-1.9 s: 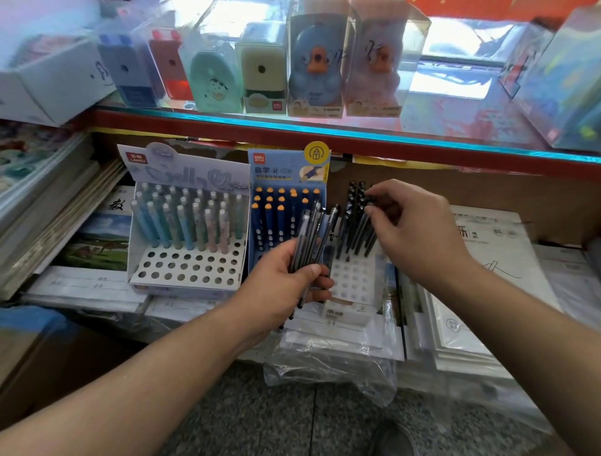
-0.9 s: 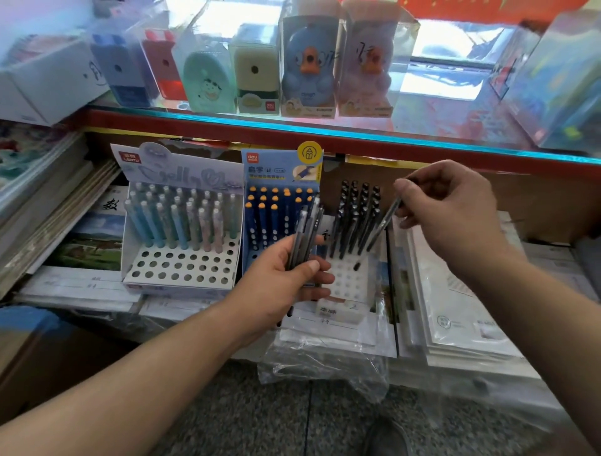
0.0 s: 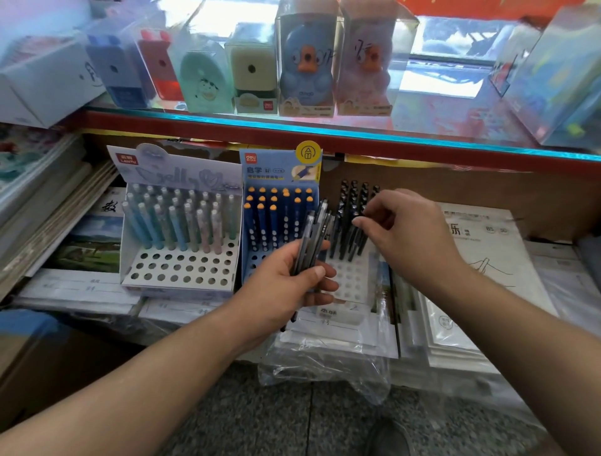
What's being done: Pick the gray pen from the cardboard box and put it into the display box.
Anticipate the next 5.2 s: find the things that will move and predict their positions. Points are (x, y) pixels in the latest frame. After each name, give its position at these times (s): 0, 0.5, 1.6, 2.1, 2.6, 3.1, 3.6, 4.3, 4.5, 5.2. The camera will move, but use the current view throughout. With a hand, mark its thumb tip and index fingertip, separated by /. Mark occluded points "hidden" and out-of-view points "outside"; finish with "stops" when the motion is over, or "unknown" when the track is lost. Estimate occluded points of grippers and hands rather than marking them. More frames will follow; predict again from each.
bunch of gray pens: (308, 252) (310, 253) (310, 255) (309, 254) (317, 259) (290, 267) (294, 266) (311, 261) (320, 263) (347, 244)
gray pen: hidden (362, 232) (377, 225) (366, 237) hidden hidden hidden hidden hidden hidden
gray pen: hidden hidden hidden hidden (325, 245) (350, 231) (344, 232) hidden hidden hidden
left hand: (318, 270)/(331, 249) (324, 272)/(336, 249) (320, 272)/(333, 253) (320, 272)/(333, 253) (330, 280)/(345, 257) (308, 264)/(320, 258) (308, 259)/(321, 255) (328, 265)/(342, 253) (340, 273)/(351, 258) (321, 289)/(304, 268)
right hand: (355, 216)/(364, 217) (380, 192)/(381, 190) (378, 200)/(384, 193) (365, 215)/(375, 211) (337, 214)/(344, 214) (361, 204)/(361, 197) (352, 207)/(353, 199) (322, 230)/(324, 212) (331, 228)/(337, 215) (352, 221)/(356, 211)

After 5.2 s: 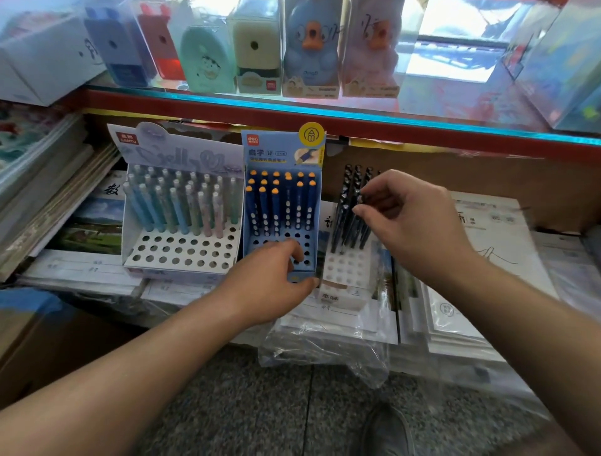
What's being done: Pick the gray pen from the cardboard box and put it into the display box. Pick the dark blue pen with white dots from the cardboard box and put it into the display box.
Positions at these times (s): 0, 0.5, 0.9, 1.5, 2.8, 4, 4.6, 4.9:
left hand: (321, 274)/(305, 253) (293, 261)/(280, 242) outside unknown
right hand: (355, 205)/(359, 194) (332, 213)/(337, 209) (80, 419)/(89, 368) outside outside outside outside outside

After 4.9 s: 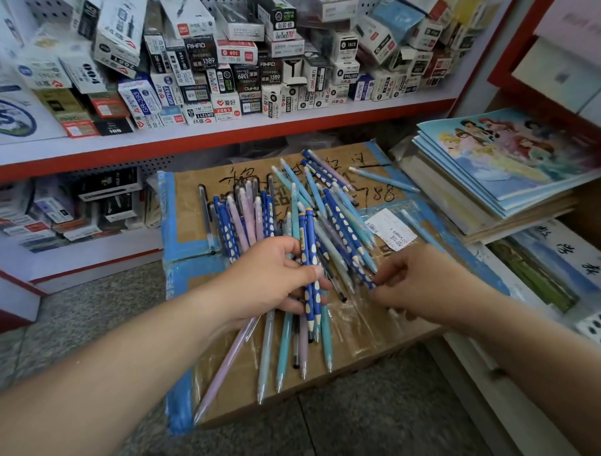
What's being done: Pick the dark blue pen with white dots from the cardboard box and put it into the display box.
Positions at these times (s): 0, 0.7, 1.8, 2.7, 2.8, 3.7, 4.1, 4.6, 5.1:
bunch of dark blue white-dotted pens: (310, 270) (293, 250) (288, 245) (291, 246) (291, 245) (287, 243) (276, 242) (260, 246) (261, 247)
dark blue white-dotted pen: (353, 254) (301, 249) hidden hidden hidden hidden hidden hidden hidden
dark blue white-dotted pen: hidden (346, 232) (299, 246) (304, 247) (304, 246) hidden hidden hidden hidden
dark blue white-dotted pen: hidden hidden (330, 223) (336, 227) (330, 223) (298, 242) (290, 243) hidden hidden
left hand: (323, 270)/(314, 258) (307, 257)/(309, 251) (308, 248)/(308, 244) (307, 251)/(309, 249) (307, 250)/(310, 246) (305, 247)/(312, 238) (291, 247)/(298, 236) (278, 248)/(285, 238) (277, 250)/(283, 239)
right hand: (368, 293)/(372, 288) (345, 231)/(357, 230) (304, 272)/(307, 263) (346, 242)/(348, 240) (335, 238)/(336, 235) (296, 263)/(301, 250) (307, 246)/(311, 246) (313, 247)/(322, 246) (311, 252)/(329, 260)

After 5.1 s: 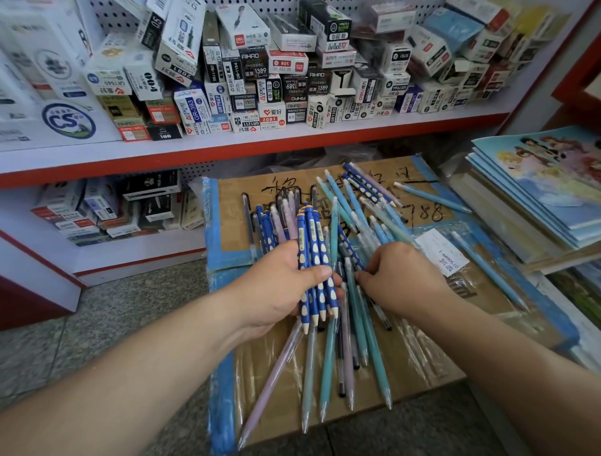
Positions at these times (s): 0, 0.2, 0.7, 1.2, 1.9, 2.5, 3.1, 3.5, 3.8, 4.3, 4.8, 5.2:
bunch of dark blue white-dotted pens: (316, 267) (318, 269) (336, 267) (490, 309) outside outside outside outside outside outside outside outside
dark blue white-dotted pen: (349, 254) (351, 256) (388, 252) outside hidden hidden outside outside outside outside outside outside
left hand: (325, 268)/(331, 257) (324, 271)/(331, 260) (360, 266)/(347, 257) (514, 321)/(514, 313) outside outside outside outside outside outside outside outside
right hand: (355, 270)/(374, 280) (356, 273)/(373, 280) (383, 272)/(388, 279) (599, 399)/outside unknown

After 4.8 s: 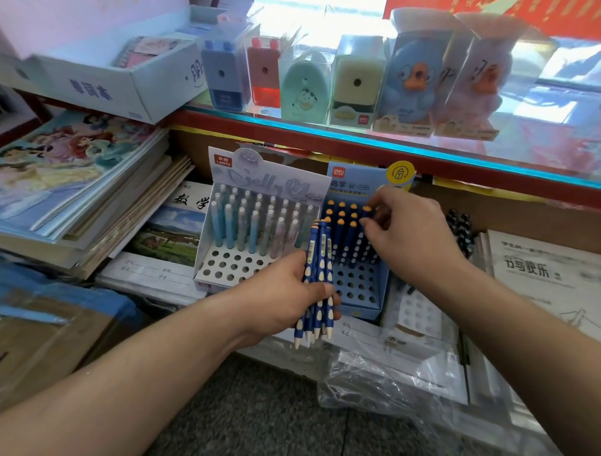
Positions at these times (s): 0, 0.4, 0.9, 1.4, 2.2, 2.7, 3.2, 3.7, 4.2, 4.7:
dark blue white-dotted pen: hidden hidden hidden hidden (393, 224) (380, 234) (384, 235) (377, 240) (375, 242) (371, 247)
left hand: (329, 282)/(337, 270) (329, 283)/(337, 269) (329, 284)/(336, 271) (331, 284)/(338, 271) (334, 277)/(336, 267) (335, 277)/(337, 269) (337, 279)/(340, 268) stops
right hand: (361, 215)/(365, 207) (364, 216)/(365, 207) (365, 214)/(368, 206) (356, 232)/(365, 214) (401, 192)/(409, 181) (386, 213)/(386, 202) (390, 210)/(392, 202) (376, 218)/(379, 206) (375, 216)/(380, 205) (367, 237)/(374, 222)

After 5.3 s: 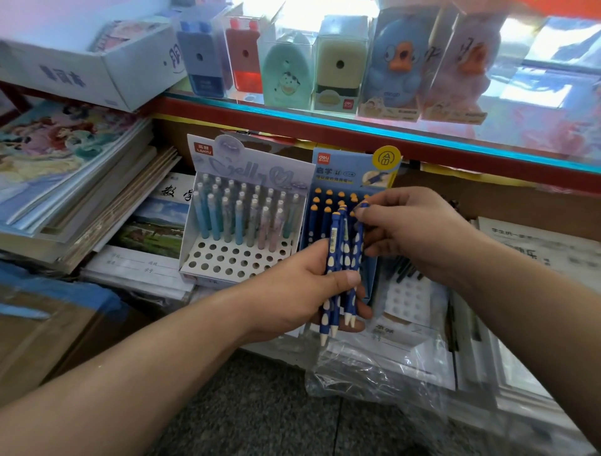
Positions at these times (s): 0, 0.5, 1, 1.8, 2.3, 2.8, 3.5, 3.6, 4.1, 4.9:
bunch of dark blue white-dotted pens: (339, 272) (317, 265) (316, 265) (318, 267) (319, 268) (312, 268) (254, 270) (256, 269) (261, 270) (264, 272)
dark blue white-dotted pen: (356, 260) (376, 223) (375, 225) (375, 232) (370, 237) (364, 245) hidden hidden hidden hidden
left hand: (354, 272)/(364, 258) (332, 266)/(340, 252) (333, 267)/(341, 254) (335, 269)/(343, 255) (335, 269)/(346, 253) (330, 272)/(338, 255) (274, 269)/(279, 258) (275, 269)/(280, 256) (280, 269)/(284, 258) (284, 272)/(286, 262)
right hand: (355, 212)/(355, 216) (379, 196)/(382, 185) (374, 200)/(381, 193) (372, 205)/(388, 207) (363, 219)/(377, 212) (345, 198)/(354, 199) (309, 198)/(313, 195) (307, 200)/(310, 196) (309, 200)/(316, 200) (301, 214)/(308, 215)

